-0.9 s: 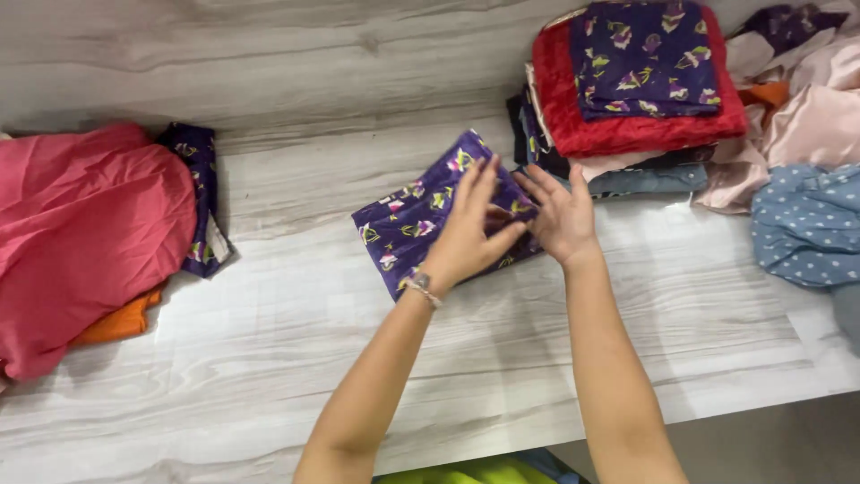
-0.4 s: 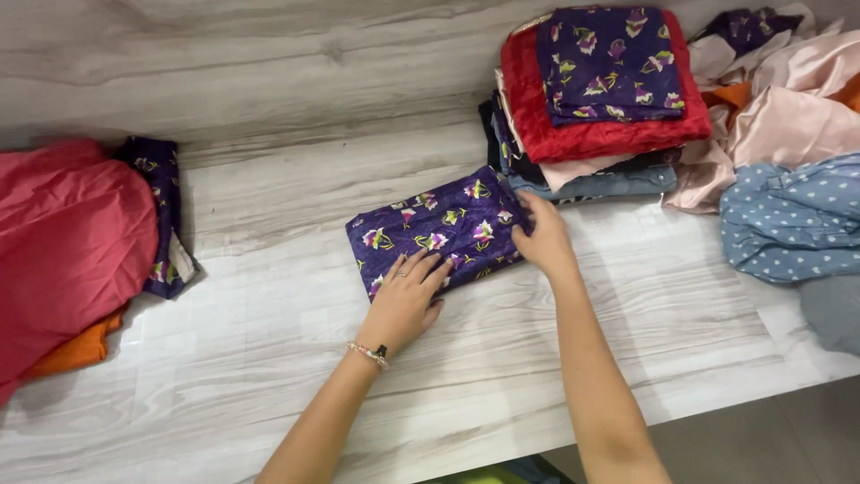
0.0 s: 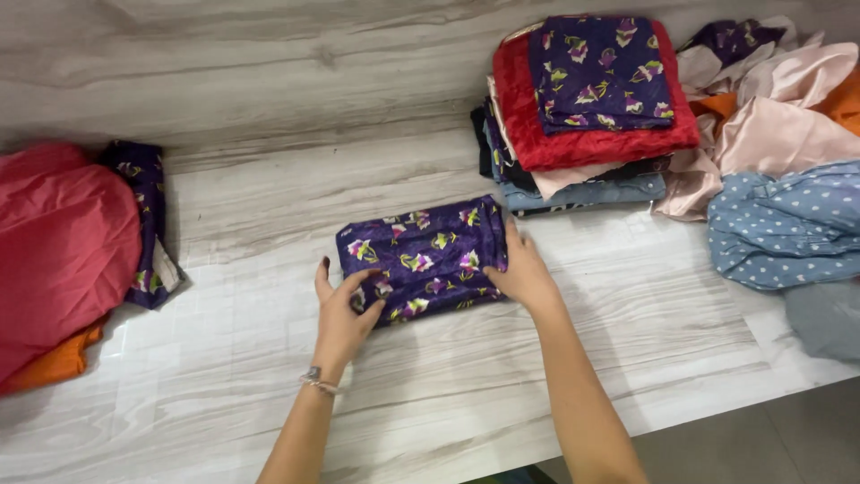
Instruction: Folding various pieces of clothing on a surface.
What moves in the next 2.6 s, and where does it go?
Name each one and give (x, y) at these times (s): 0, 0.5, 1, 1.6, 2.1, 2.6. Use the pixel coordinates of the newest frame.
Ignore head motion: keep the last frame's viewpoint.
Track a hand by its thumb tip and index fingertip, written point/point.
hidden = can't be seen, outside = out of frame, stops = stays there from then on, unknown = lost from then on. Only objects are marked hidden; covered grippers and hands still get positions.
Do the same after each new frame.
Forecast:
folded purple floral garment: (423, 259) (469, 250) (593, 86) (576, 92) stops
coral pink garment: (56, 253) (56, 253) (56, 253) (56, 253) outside (328, 253)
left hand: (384, 302)/(375, 271) (410, 281)/(403, 218) (587, 97)/(571, 32) (564, 136)/(557, 97) (158, 256)/(125, 244) (417, 338)/(428, 327)
right hand: (488, 271)/(511, 218) (574, 254)/(566, 198) (644, 69)/(702, 11) (636, 79)/(664, 43) (331, 253)/(317, 236) (340, 249)/(338, 206)

